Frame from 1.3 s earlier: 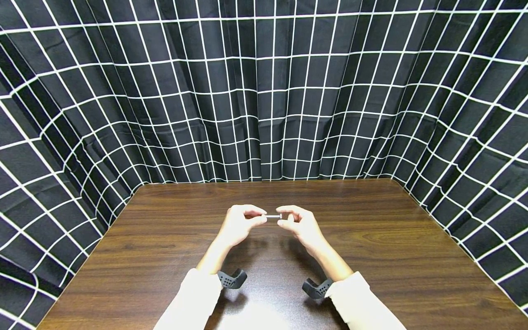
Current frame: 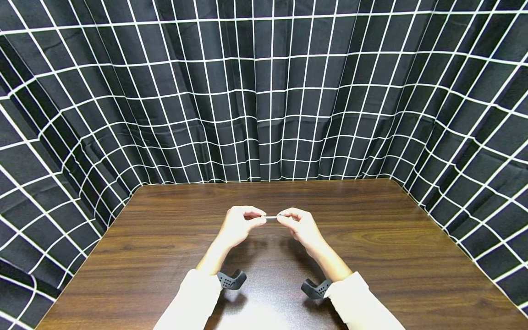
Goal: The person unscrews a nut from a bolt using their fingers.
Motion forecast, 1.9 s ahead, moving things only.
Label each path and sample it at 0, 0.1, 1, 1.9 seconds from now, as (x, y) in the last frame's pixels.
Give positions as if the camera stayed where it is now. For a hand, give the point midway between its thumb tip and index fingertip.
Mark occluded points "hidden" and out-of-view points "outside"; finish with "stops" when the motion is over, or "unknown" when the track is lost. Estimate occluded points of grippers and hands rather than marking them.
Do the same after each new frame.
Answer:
silver metal bolt: (271, 217) (271, 217) (266, 219) (261, 236)
small metal nut: (280, 217) (279, 217) (278, 220) (282, 236)
left hand: (270, 218) (270, 218) (265, 220) (262, 235)
right hand: (283, 218) (283, 218) (283, 223) (287, 237)

